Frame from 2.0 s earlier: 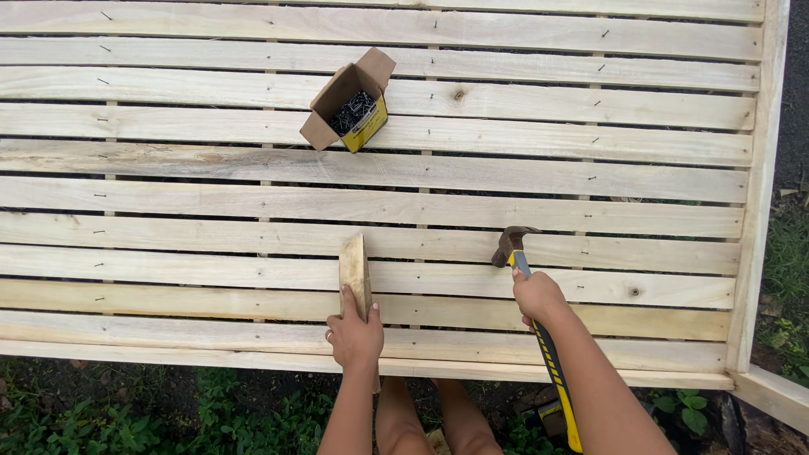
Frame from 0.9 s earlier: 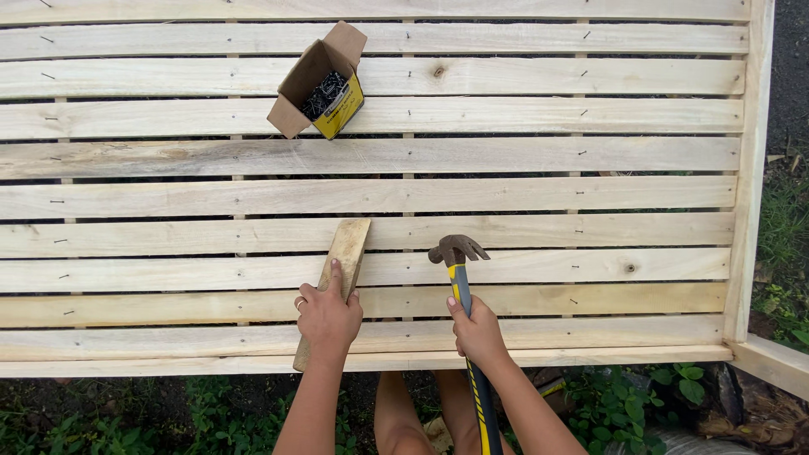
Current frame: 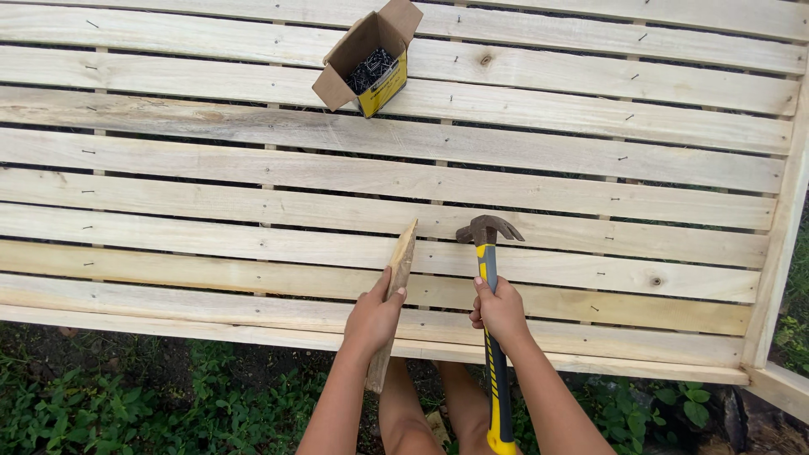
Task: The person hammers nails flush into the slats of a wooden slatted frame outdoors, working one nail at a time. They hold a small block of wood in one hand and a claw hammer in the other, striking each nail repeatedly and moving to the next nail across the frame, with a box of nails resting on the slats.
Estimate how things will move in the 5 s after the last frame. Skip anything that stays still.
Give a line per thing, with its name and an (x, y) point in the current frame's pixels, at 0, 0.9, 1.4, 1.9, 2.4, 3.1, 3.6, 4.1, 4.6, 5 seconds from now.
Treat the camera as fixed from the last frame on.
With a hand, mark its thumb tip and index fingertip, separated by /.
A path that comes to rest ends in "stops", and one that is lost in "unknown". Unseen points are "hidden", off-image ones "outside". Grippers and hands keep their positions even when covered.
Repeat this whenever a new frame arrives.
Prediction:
claw hammer with yellow, grey and black handle: (490, 310) (553, 383) (544, 368) (500, 385) (452, 309) (441, 286) (449, 281) (455, 309) (443, 285) (445, 290)
wedge-shaped wooden block: (393, 303) (487, 276) (489, 268) (497, 261) stops
left hand: (401, 291)/(389, 271) (452, 255)/(493, 253) (454, 248)/(492, 246) (423, 273)/(430, 271) (399, 262)/(419, 225) (402, 267)/(419, 238) (396, 265)/(420, 236) stops
right hand: (476, 277)/(476, 291) (542, 380)/(548, 373) (536, 375)/(541, 361) (510, 376)/(514, 362) (437, 312)/(438, 321) (435, 281)/(437, 288) (438, 286)/(436, 295) (438, 291)/(437, 298) (439, 280)/(440, 294) (438, 281)/(441, 298)

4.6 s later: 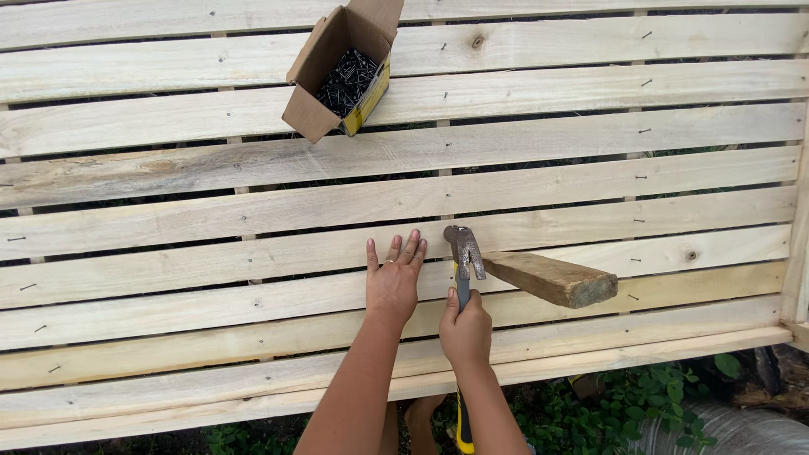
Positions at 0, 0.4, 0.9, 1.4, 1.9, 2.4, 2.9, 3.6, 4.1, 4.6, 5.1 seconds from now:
claw hammer with yellow, grey and black handle: (463, 293) (466, 299) (465, 299) (622, 310) (590, 263) (571, 245) (578, 245) (587, 298) (588, 289) (590, 286) (604, 292)
wedge-shaped wooden block: (552, 278) (552, 278) (552, 278) (552, 278) (572, 263) (552, 255) (567, 244) (532, 208) (531, 186) (535, 188) (529, 193)
left hand: (403, 276)/(424, 243) (402, 277)/(424, 243) (405, 274)/(425, 241) (437, 289)/(436, 226) (514, 266)/(512, 247) (501, 244)/(501, 234) (506, 241)/(509, 226) (486, 221)/(486, 207) (479, 216)/(482, 194) (479, 214)/(483, 193) (477, 220)/(463, 194)
right hand: (458, 290)/(461, 303) (457, 292)/(462, 307) (451, 280)/(454, 296) (586, 307)/(581, 321) (573, 268)/(573, 282) (552, 256)/(557, 268) (559, 255)/(562, 264) (571, 292)/(572, 294) (571, 293)/(571, 287) (579, 291)/(577, 279) (592, 314)/(580, 318)

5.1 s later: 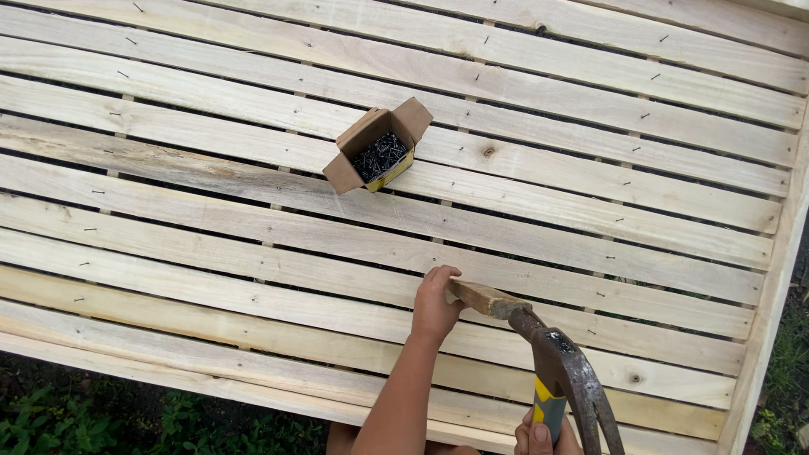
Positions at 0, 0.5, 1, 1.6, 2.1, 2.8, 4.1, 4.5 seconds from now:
claw hammer with yellow, grey and black handle: (554, 398) (455, 396) (460, 349) (441, 327) (444, 312) (444, 325) (599, 374) (497, 337)
wedge-shaped wooden block: (483, 298) (488, 310) (488, 310) (488, 310) (488, 310) (488, 310) (579, 332) (343, 303)
left hand: (460, 298)/(454, 273) (391, 299)/(392, 260) (400, 309)/(406, 267) (401, 310)/(407, 268) (400, 309)/(407, 266) (400, 311)/(406, 268) (540, 344)/(533, 322) (348, 297)/(327, 279)
right hand: (536, 414)/(528, 416) (440, 410)/(435, 411) (439, 345)/(435, 349) (440, 324)/(444, 327) (436, 317)/(432, 332) (441, 323)/(439, 336) (584, 364)/(568, 375) (483, 332)/(483, 351)

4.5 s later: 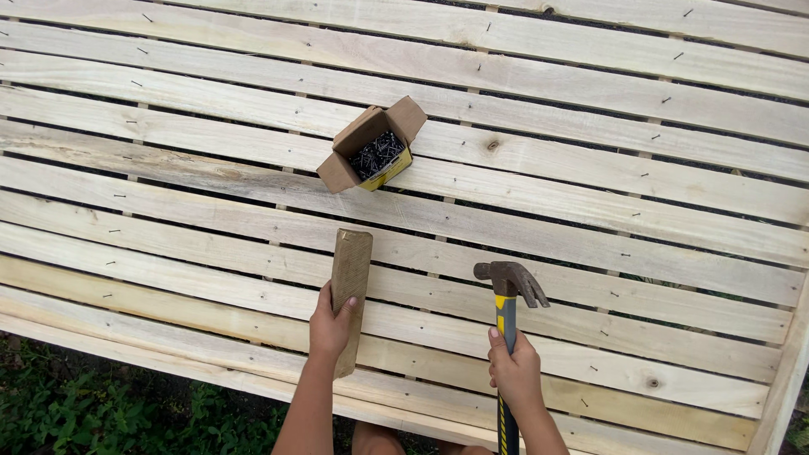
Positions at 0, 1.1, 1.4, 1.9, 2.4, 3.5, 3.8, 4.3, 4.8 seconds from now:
claw hammer with yellow, grey and black handle: (507, 335) (480, 345) (472, 335) (494, 285) (490, 288) (494, 295) (495, 296) (499, 301) (523, 292)
wedge-shaped wooden block: (348, 298) (325, 295) (325, 295) (325, 295) (325, 295) (392, 205) (395, 166) (433, 195) (437, 206)
left hand: (356, 292)/(335, 274) (380, 325)/(389, 285) (383, 322)/(387, 285) (407, 264)/(418, 225) (412, 266)/(422, 233) (421, 224)/(386, 199) (434, 184)/(395, 163) (447, 210)/(423, 191) (455, 218)/(427, 198)
right hand: (492, 329)/(492, 348) (468, 339)/(480, 341) (462, 329)/(467, 350) (490, 272)/(486, 292) (486, 275)/(479, 294) (496, 277)/(487, 295) (496, 277)/(487, 294) (494, 299)/(481, 312) (505, 284)/(494, 299)

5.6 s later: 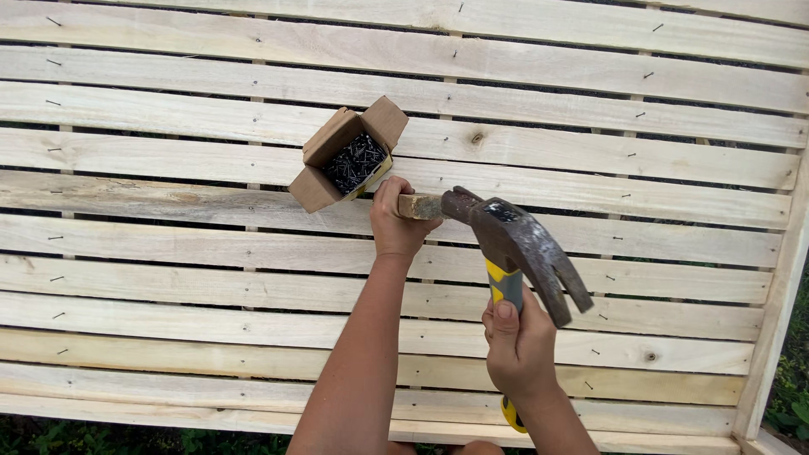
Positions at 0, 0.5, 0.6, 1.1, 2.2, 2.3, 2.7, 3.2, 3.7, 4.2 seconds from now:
claw hammer with yellow, grey and black handle: (508, 297) (496, 289) (514, 296) (516, 312) (470, 296) (484, 309) (494, 287) (492, 311) (456, 289) (456, 288)
left hand: (441, 216)/(409, 197) (440, 214)/(408, 196) (439, 214)/(408, 194) (440, 214)/(408, 196) (385, 256)/(387, 214) (383, 257)/(388, 215) (379, 257)/(390, 215) stops
right hand: (503, 295)/(492, 310) (495, 297)/(489, 318) (504, 299)/(492, 319) (501, 306)/(489, 316) (455, 296)/(456, 308) (461, 302)/(461, 308) (468, 283)/(465, 297) (461, 288)/(459, 307) (448, 281)/(451, 303) (446, 284)/(450, 299)

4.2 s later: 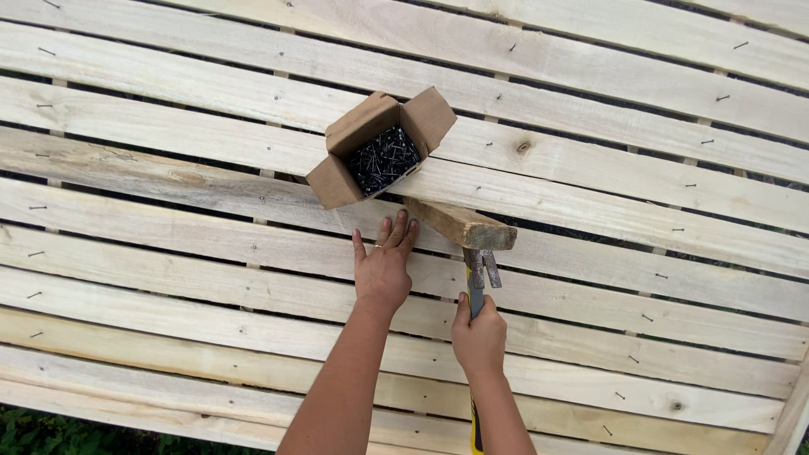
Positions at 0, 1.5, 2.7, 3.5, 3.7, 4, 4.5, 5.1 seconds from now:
claw hammer with yellow, grey and black handle: (475, 306) (496, 318) (458, 305) (526, 306) (523, 303) (567, 281) (683, 247) (584, 256)
wedge-shaped wooden block: (463, 224) (444, 248) (368, 295) (369, 132) (369, 129) (437, 135) (482, 140) (471, 153)
open yellow cardboard box of nails: (378, 150) (378, 150) (247, 288) (244, 302) stops
left hand: (391, 261)/(413, 218) (442, 285)/(432, 240) (247, 308)/(266, 305) (408, 131)/(337, 117) (404, 124)/(336, 110) (476, 148)/(427, 124) (497, 157)/(460, 125) (494, 166)/(457, 136)
right hand: (465, 301)/(468, 318) (481, 304)/(479, 326) (438, 302)/(444, 321) (507, 298)/(506, 315) (503, 295)/(505, 312) (566, 283)/(544, 302) (652, 258)/(612, 283) (590, 263)/(575, 288)

